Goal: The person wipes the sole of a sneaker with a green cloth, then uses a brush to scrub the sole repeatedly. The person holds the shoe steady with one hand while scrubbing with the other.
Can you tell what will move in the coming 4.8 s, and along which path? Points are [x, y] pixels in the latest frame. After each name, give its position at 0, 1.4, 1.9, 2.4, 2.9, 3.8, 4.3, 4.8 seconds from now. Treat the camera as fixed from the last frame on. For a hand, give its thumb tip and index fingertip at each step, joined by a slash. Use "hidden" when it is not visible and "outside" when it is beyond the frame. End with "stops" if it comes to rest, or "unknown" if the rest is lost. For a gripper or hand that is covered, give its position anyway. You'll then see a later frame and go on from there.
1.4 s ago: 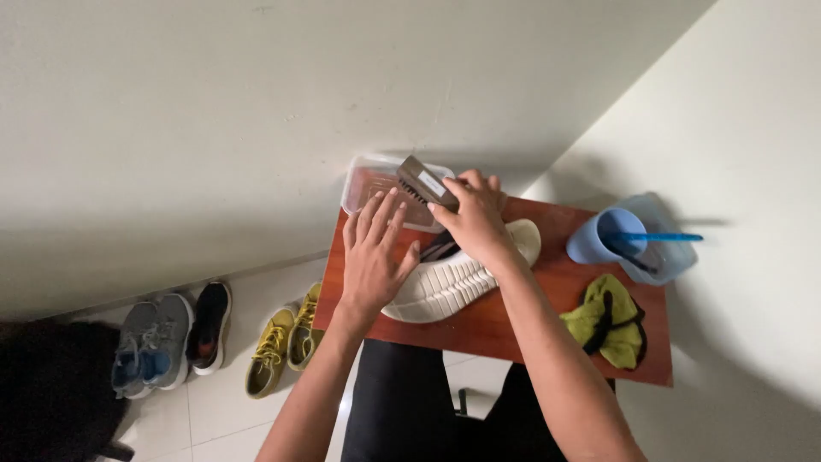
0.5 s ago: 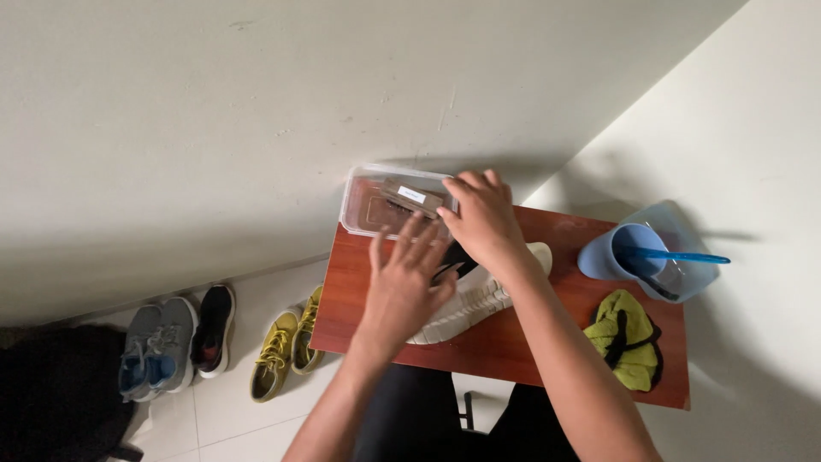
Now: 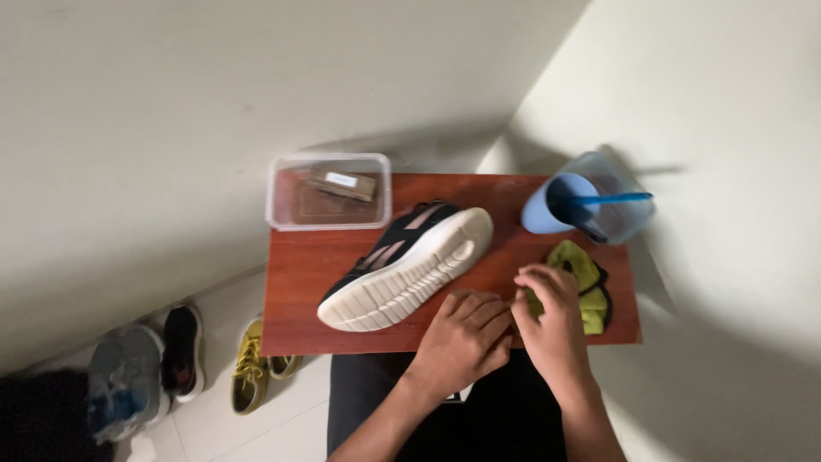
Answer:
green cloth with black trim: [576, 285] [576, 300] [572, 303] [556, 302] [535, 292] [502, 280] [502, 289] [514, 289]
black and pink sneaker with white sole: [405, 268] [405, 268] [405, 268] [405, 268] [420, 265] [417, 254] [418, 264] [416, 261]
left hand: [509, 335]/[511, 316] [532, 348]/[533, 289] [542, 346]/[527, 333] [517, 338]/[502, 315] [386, 304]/[374, 279] [378, 286]/[376, 268] [377, 285]/[376, 269] [369, 286]/[368, 271]
right hand: [523, 292]/[516, 283] [545, 354]/[543, 364] [542, 365]/[544, 341] [502, 339]/[490, 330] [525, 294]/[526, 268] [416, 297]/[409, 284] [424, 324]/[413, 318] [504, 314]/[494, 302]

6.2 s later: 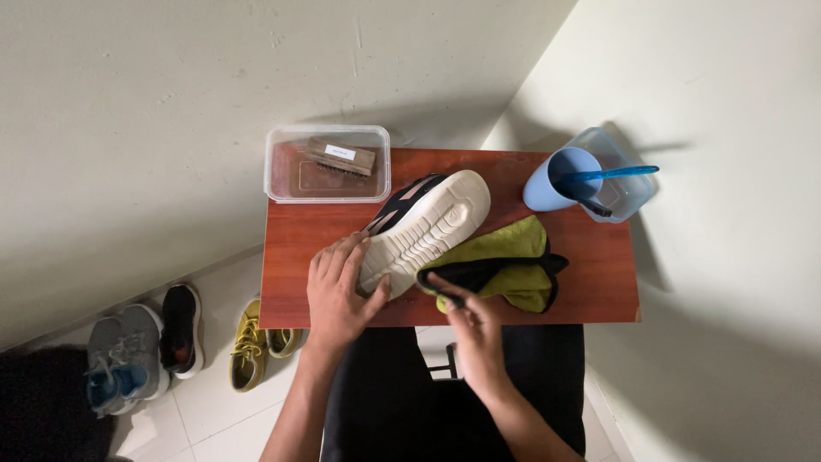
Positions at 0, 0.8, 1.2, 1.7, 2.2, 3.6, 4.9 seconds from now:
green cloth with black trim: [498, 267] [484, 254] [469, 259] [484, 264] [492, 255] [503, 247] [574, 255]
black and pink sneaker with white sole: [418, 234] [413, 221] [418, 222] [419, 233] [415, 233] [403, 240] [403, 240]
left hand: [389, 274]/[369, 242] [398, 289]/[364, 244] [403, 292]/[366, 256] [387, 309]/[367, 254] [397, 299]/[366, 253] [464, 322]/[463, 284] [578, 320]/[568, 265]
right hand: [446, 306]/[436, 280] [399, 256]/[394, 244] [380, 285]/[369, 279] [405, 313]/[398, 312] [501, 269]/[493, 251] [450, 283]/[489, 248] [537, 288]/[564, 258]

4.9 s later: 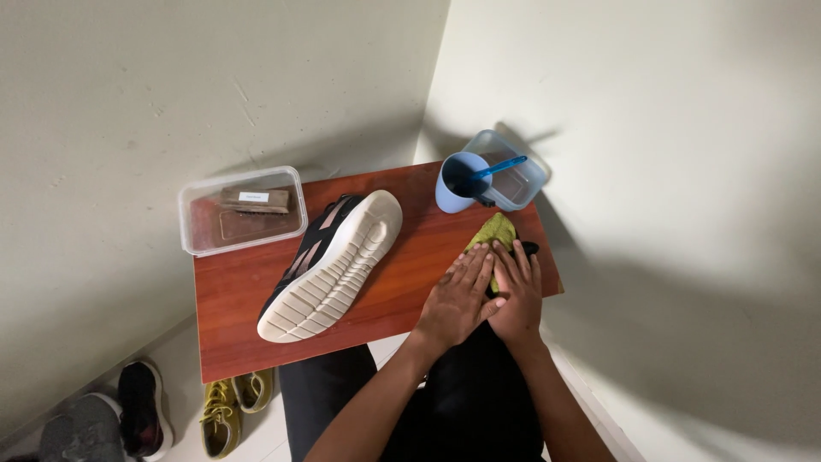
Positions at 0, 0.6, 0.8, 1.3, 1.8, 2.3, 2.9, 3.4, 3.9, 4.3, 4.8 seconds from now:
wooden shoe brush with black bristles: [254, 201] [254, 201] [254, 201] [254, 201] [247, 197] [290, 170] [289, 173] [292, 165] [341, 160] [439, 227] [447, 216]
black and pink sneaker with white sole: [331, 267] [331, 267] [331, 267] [331, 267] [331, 265] [352, 263] [348, 266] [349, 265] [354, 262] [401, 274] [417, 287]
left hand: [507, 304]/[492, 257] [494, 319]/[475, 262] [442, 309]/[415, 258] [286, 279]/[261, 261] [305, 297]/[288, 276] [342, 299]/[321, 271] [339, 303]/[298, 247] [341, 299]/[297, 249] [346, 301]/[318, 264] [406, 306]/[367, 278] [411, 322]/[408, 272]
right hand: [473, 284]/[489, 252] [463, 293]/[483, 259] [432, 282]/[428, 249] [280, 221]/[273, 195] [268, 204]/[253, 177] [295, 193]/[303, 175] [294, 196]/[296, 176] [296, 189]/[302, 162] [326, 186]/[340, 166] [430, 250]/[433, 241] [430, 237]/[443, 207]

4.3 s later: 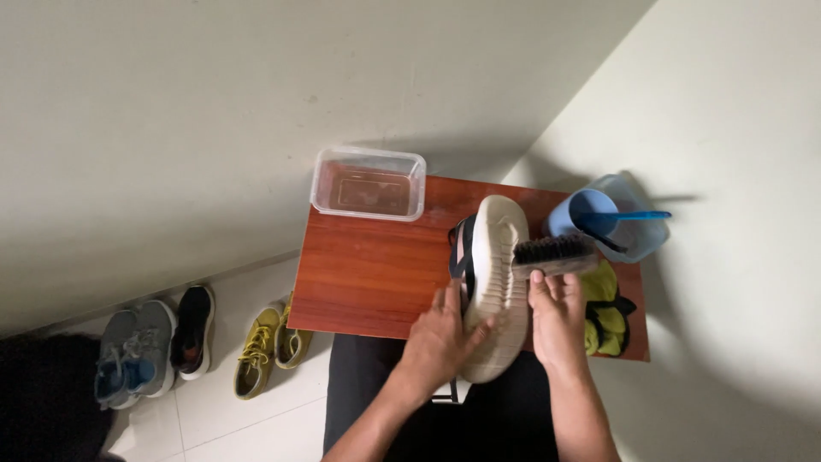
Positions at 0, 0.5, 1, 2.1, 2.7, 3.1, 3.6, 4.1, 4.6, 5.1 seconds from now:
wooden shoe brush with black bristles: [554, 255] [559, 246] [576, 261] [513, 268] [507, 268] [512, 266] [504, 263] [492, 265] [488, 291] [483, 304]
black and pink sneaker with white sole: [491, 287] [503, 305] [469, 315] [434, 298] [430, 298] [417, 287] [415, 282] stops
left hand: [496, 320]/[459, 280] [491, 337]/[506, 288] [463, 351]/[468, 286] [463, 326]/[445, 268] [453, 334]/[451, 269] [438, 320]/[443, 261] [442, 317]/[441, 254] stops
right hand: [536, 274]/[540, 267] [534, 261]/[554, 237] [562, 276]/[576, 247] [508, 281]/[530, 252] [500, 283]/[522, 250] [511, 282]/[528, 256] [498, 278]/[526, 249] [486, 282]/[508, 251] [475, 305]/[501, 274] [472, 320]/[495, 288]

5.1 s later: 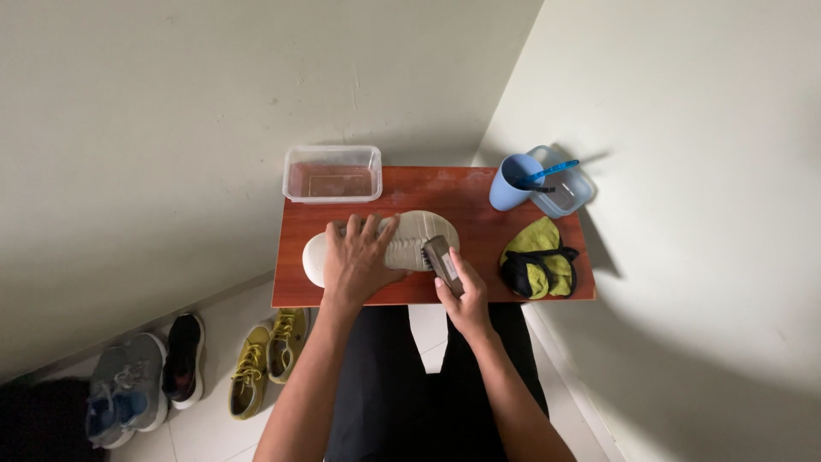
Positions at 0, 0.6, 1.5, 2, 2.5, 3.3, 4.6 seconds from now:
wooden shoe brush with black bristles: [443, 263] [465, 248] [449, 245] [461, 238] [457, 239] [448, 241] [451, 231]
left hand: [401, 277]/[395, 220] [402, 278]/[395, 223] [401, 282]/[397, 232] [403, 282]/[398, 234] [406, 284]/[399, 234] [402, 281]/[405, 242] [403, 277]/[402, 246]
right hand: [436, 279]/[452, 248] [454, 257]/[480, 232] [439, 258]/[464, 227] [452, 250]/[479, 223] [452, 250]/[474, 223] [444, 255]/[466, 228] [444, 243]/[467, 217]

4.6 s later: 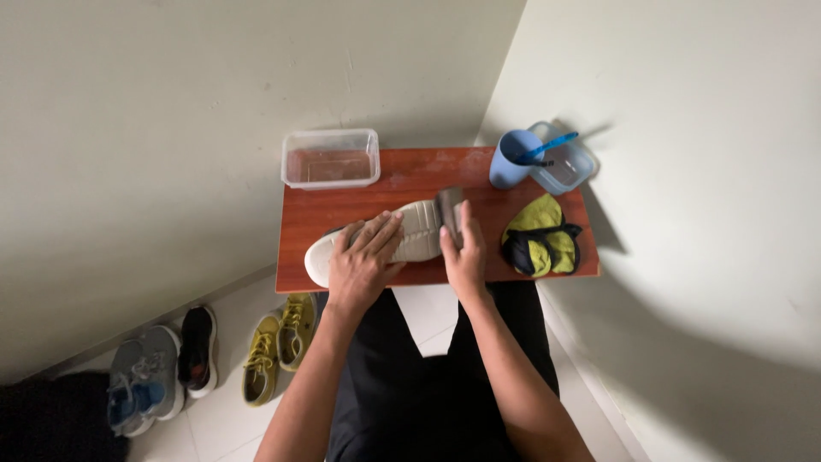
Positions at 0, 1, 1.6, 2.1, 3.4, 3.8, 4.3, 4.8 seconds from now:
wooden shoe brush with black bristles: [450, 214] [449, 210] [447, 206] [431, 215] [434, 212] [432, 214] [442, 207] [436, 213]
black and pink sneaker with white sole: [382, 240] [372, 222] [372, 227] [377, 241] stops
left hand: [402, 262]/[400, 230] [400, 241]/[391, 204] [389, 250]/[391, 213] [396, 250]/[398, 229] stops
right hand: [443, 226]/[465, 199] [445, 221]/[461, 193] [444, 219]/[459, 191] [426, 234]/[441, 201] [430, 232]/[452, 204] [429, 230]/[447, 201] [442, 224]/[459, 201] [437, 227]/[451, 201]

